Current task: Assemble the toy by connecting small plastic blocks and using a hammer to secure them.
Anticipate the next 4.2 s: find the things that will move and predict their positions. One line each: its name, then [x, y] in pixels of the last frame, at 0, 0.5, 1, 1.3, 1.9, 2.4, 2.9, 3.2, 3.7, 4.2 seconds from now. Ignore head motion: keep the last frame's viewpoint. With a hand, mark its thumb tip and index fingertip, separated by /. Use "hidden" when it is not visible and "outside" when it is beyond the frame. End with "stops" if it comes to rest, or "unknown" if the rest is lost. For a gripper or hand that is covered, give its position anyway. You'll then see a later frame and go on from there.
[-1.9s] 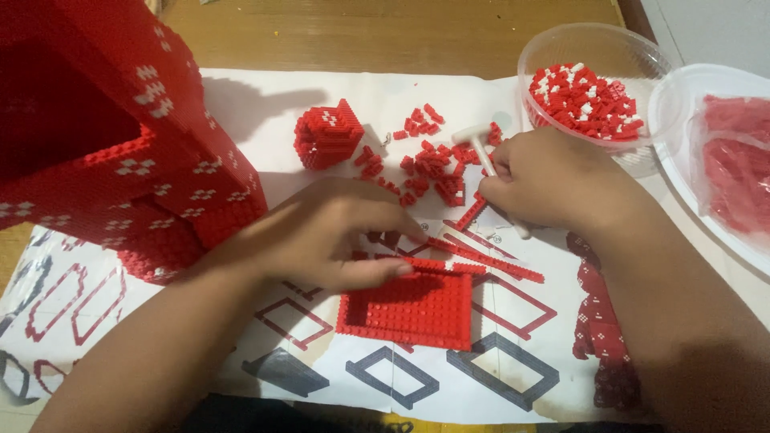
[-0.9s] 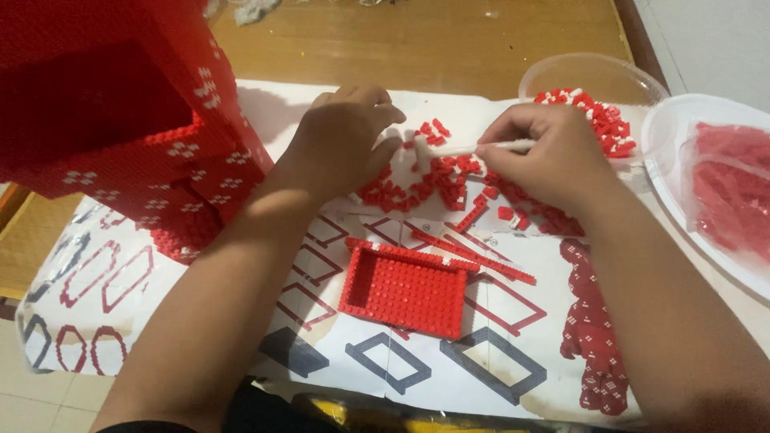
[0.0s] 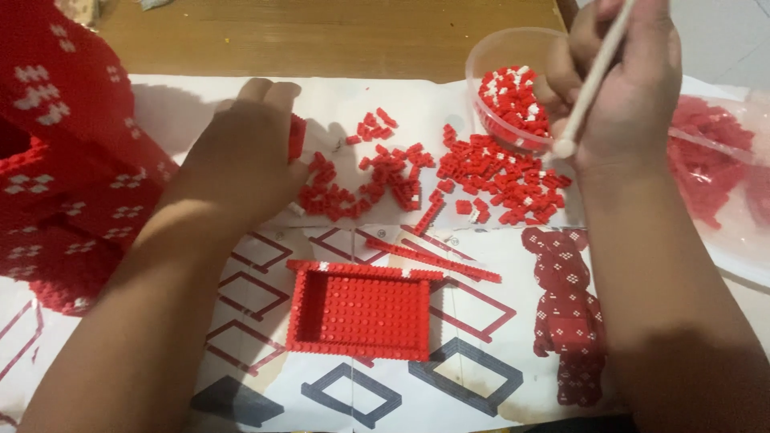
small white hammer: [596, 75] [449, 168] [470, 225] [480, 165] [430, 182] [425, 201] [436, 173] stops
small hollow red block assembly: [294, 137] [299, 105] [301, 88] [306, 76] [291, 75] [327, 102] [284, 122] [271, 131] [245, 148] [245, 148]
rectangular red block tray: [361, 312] [361, 312] [361, 312] [361, 312] [361, 312] [361, 312] [361, 312] [361, 312] [387, 295] [372, 281]
long red block strip: [433, 260] [433, 260] [433, 260] [428, 243] [454, 237] stops
left hand: [298, 162]/[296, 107] [325, 141]/[289, 51] [321, 125]/[298, 46] [325, 96]/[306, 43] [271, 48]/[297, 40] [327, 67]/[332, 83] [289, 120]/[268, 112] [318, 136]/[278, 125] [375, 362]/[422, 261] [349, 323]/[432, 270]
right hand: outside/[595, 25] [440, 129]/[448, 140] [437, 192]/[453, 202] [464, 113]/[468, 133] [434, 196]/[426, 178] [419, 181]/[431, 172] [420, 189]/[411, 183] [412, 185]/[407, 182] [439, 108]/[439, 86] [431, 114]/[432, 94]

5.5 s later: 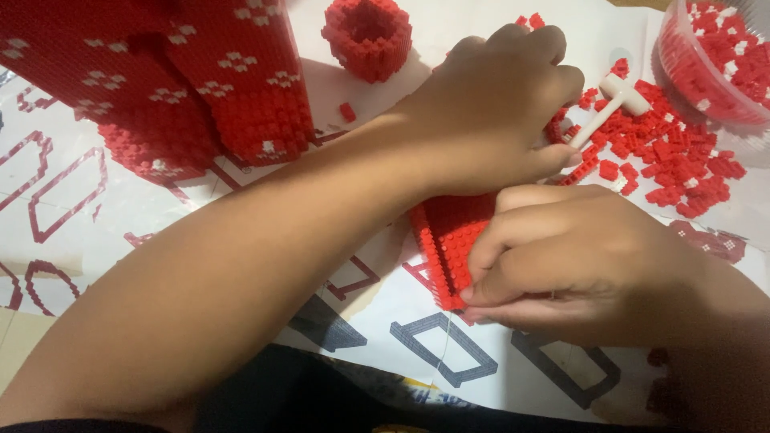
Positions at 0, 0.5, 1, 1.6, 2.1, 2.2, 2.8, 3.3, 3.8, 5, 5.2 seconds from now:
small white hammer: [597, 123] [597, 123] [597, 123] [602, 153] outside outside [735, 307] [731, 335] [599, 322] [664, 165] [679, 167]
rectangular red block tray: [457, 235] [456, 228] [528, 212] [528, 212] [528, 212] [528, 212] [534, 221] [535, 224] [543, 227] [563, 202] [563, 202]
tiny red block: [463, 306] [459, 298] [631, 159] hidden hidden hidden hidden hidden hidden hidden hidden
left hand: [569, 147]/[538, 122] [569, 141]/[538, 119] [626, 33]/[610, 29] outside outside outside [657, 203]/[619, 141] [655, 201]/[624, 143] [660, 196]/[629, 148] outside outside
right hand: [467, 314]/[473, 303] [475, 288]/[499, 307] [642, 167]/[649, 184] [633, 93]/[656, 135] [758, 79]/[755, 114] outside [696, 390]/[661, 355] [692, 379]/[679, 358] [675, 343]/[648, 333] [669, 248]/[670, 238] [657, 324]/[658, 275]

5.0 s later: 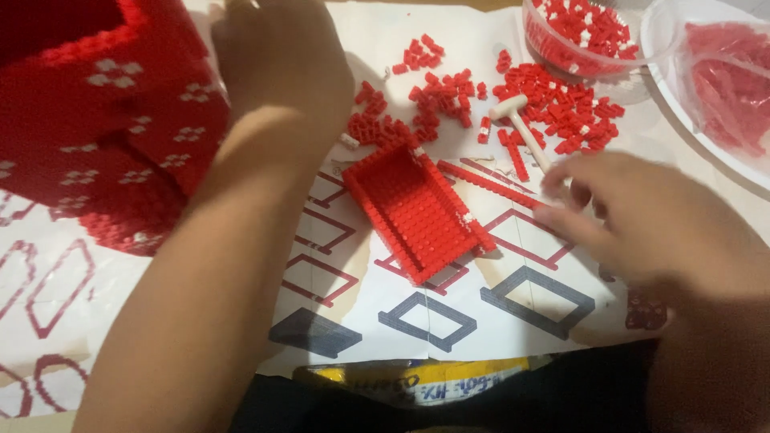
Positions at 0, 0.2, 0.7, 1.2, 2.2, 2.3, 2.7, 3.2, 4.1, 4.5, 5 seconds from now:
small white hammer: [531, 143] [557, 170] stops
left hand: [298, 52]/[301, 21] [294, 58]/[295, 26] [288, 63]/[325, 62] [335, 98]/[360, 102] [347, 96]/[370, 85] [364, 83]/[381, 86] [404, 63]/[393, 92] [431, 54]/[423, 68] [424, 30]/[428, 65] [432, 37]/[434, 61] [364, 54]/[368, 60]
right hand: [547, 211]/[552, 201] [565, 275]/[552, 234] [568, 256]/[549, 227] [571, 254]/[552, 226] [447, 77]/[429, 66] [445, 76]/[427, 68] [425, 124]/[415, 120] [433, 117]/[427, 105] [442, 26]/[438, 39] [438, 38]/[444, 30] [461, 99]/[446, 92]

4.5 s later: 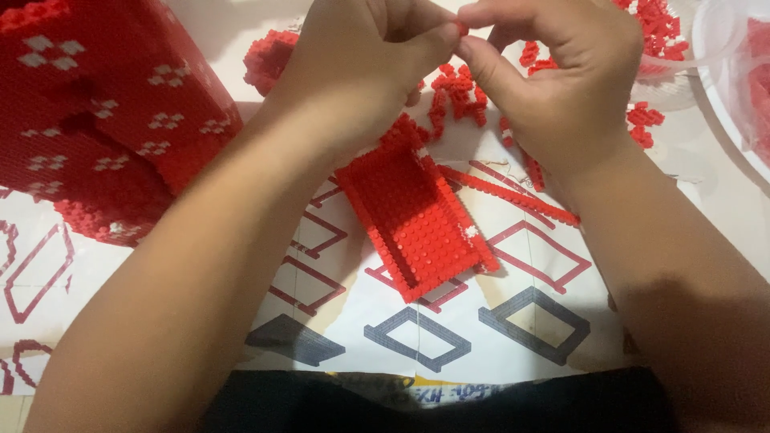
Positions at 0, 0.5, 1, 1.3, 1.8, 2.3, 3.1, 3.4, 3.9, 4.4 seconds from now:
tiny red block: hidden hidden hidden hidden [467, 51] [468, 56] [459, 271] [449, 260] stops
left hand: [452, 28]/[453, 56] [376, 43]/[381, 50] [402, 65]/[403, 81] [394, 57]/[396, 88] [455, 41]/[420, 101] [467, 39]/[456, 75] [507, 166]/[505, 128] [504, 164]/[498, 133] [503, 161]/[493, 138] [505, 161]/[494, 143]
right hand: [460, 30]/[467, 21] [482, 99]/[466, 91] [460, 132]/[435, 116] [424, 141]/[418, 133] [451, 57]/[470, 43] [455, 62]/[476, 39] [469, 280]/[460, 254] [453, 269]/[448, 250] [454, 271]/[448, 256] [458, 271]/[453, 255]

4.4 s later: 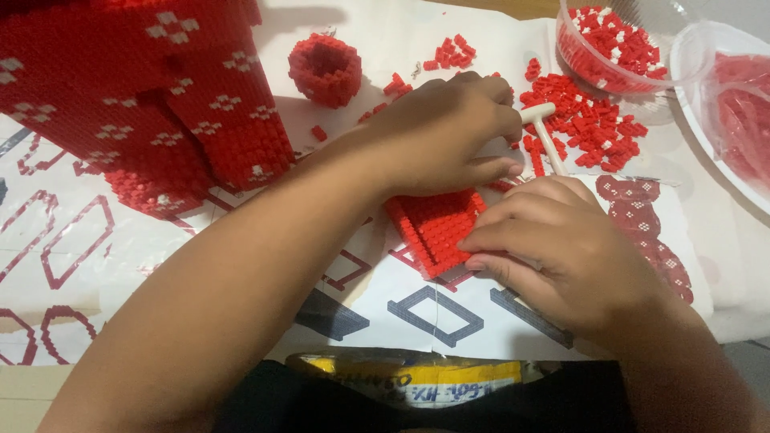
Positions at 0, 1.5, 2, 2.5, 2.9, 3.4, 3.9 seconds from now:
small white hammer: [551, 149] [551, 149] [551, 149] [551, 149] [551, 153] [547, 131] [549, 244]
left hand: [515, 168]/[503, 153] [513, 166]/[505, 151] [511, 166]/[495, 157] [512, 166]/[495, 156] [521, 172]/[510, 154] [504, 226]/[482, 204] [502, 232]/[474, 206]
right hand: [472, 264]/[467, 250] [468, 261]/[463, 254] [473, 253]/[467, 261] [480, 261]/[476, 252] [580, 194]/[594, 179] [577, 161]/[573, 150] [593, 289]/[580, 298]

